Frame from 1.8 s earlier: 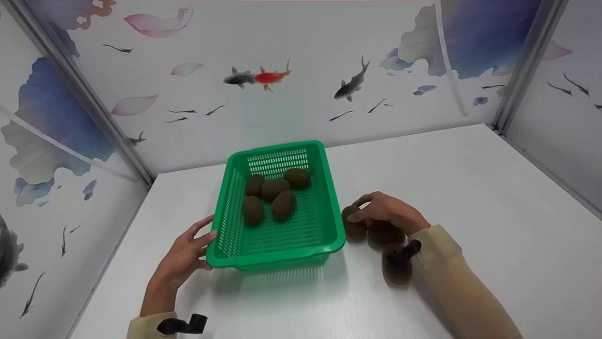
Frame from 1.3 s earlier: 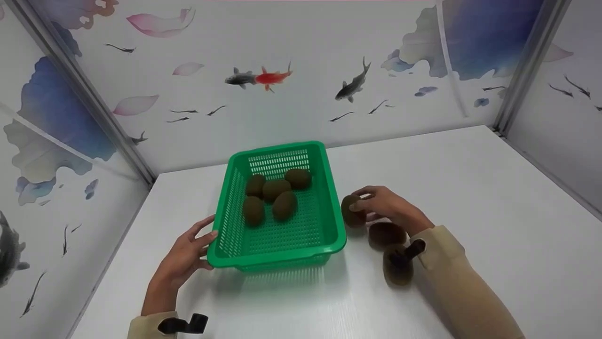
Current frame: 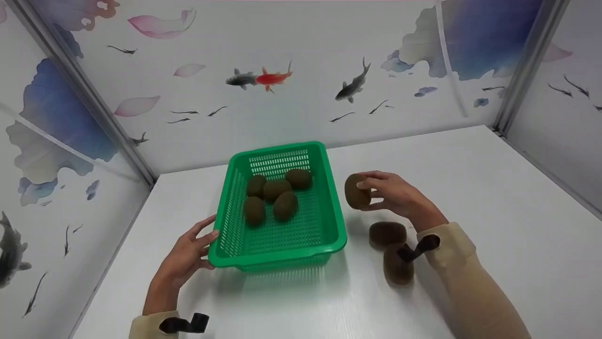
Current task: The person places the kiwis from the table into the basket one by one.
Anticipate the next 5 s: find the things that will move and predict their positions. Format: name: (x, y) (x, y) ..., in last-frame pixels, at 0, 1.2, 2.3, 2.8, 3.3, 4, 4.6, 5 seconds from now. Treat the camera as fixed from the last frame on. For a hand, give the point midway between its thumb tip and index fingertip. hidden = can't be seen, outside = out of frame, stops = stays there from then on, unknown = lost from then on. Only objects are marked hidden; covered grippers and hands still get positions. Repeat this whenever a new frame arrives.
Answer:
brown kiwi: (357, 191) (326, 178) (303, 184) (301, 194) (302, 198) (307, 204) stops
right hand: (361, 182) (329, 170) (302, 177) (302, 192) (305, 197) (308, 175) (331, 184) (352, 196)

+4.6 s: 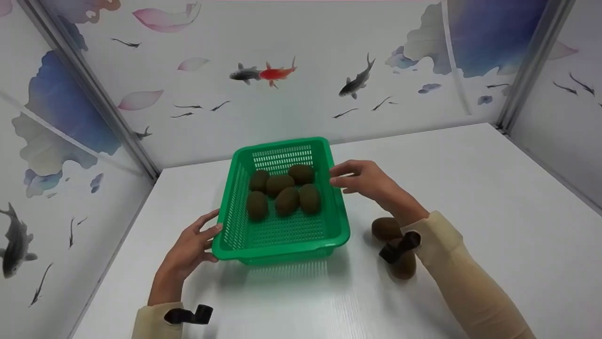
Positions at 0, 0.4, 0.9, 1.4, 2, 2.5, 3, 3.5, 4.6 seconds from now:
brown kiwi: (388, 230) (388, 230) (388, 230) (388, 230) (395, 229) (393, 226) (387, 209) (380, 203) (342, 182)
right hand: (335, 179) (355, 191) (374, 202) (386, 211) (387, 223) (387, 222) (382, 206) (378, 199) (341, 178)

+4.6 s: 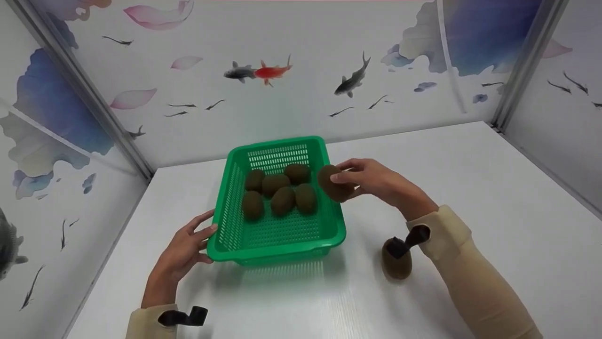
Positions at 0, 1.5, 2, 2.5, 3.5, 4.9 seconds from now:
brown kiwi: (336, 184) (272, 196) (263, 211) (256, 217) (261, 228) (252, 240)
right hand: (337, 177) (275, 189) (266, 202) (257, 213) (262, 225) (296, 211)

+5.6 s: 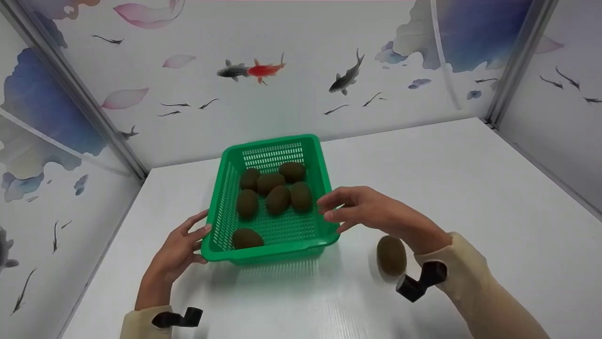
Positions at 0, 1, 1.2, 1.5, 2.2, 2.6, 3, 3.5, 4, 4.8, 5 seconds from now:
brown kiwi: (391, 255) (391, 255) (391, 255) (391, 255) (392, 255) (392, 253) (390, 245) (380, 233) (366, 224) (342, 211) (335, 207)
right hand: (327, 212) (376, 221) (385, 224) (390, 228) (388, 245) (388, 244) (388, 236) (380, 225) (367, 216) (343, 203) (336, 199)

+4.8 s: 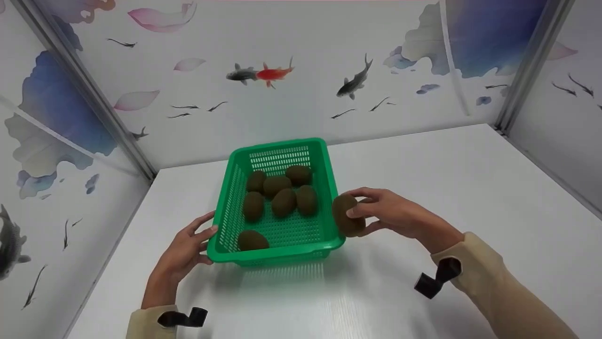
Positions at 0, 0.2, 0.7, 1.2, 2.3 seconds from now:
brown kiwi: (348, 216) (341, 212) (320, 201) (302, 202) (289, 215)
right hand: (349, 207) (342, 203) (322, 193) (303, 194) (287, 211)

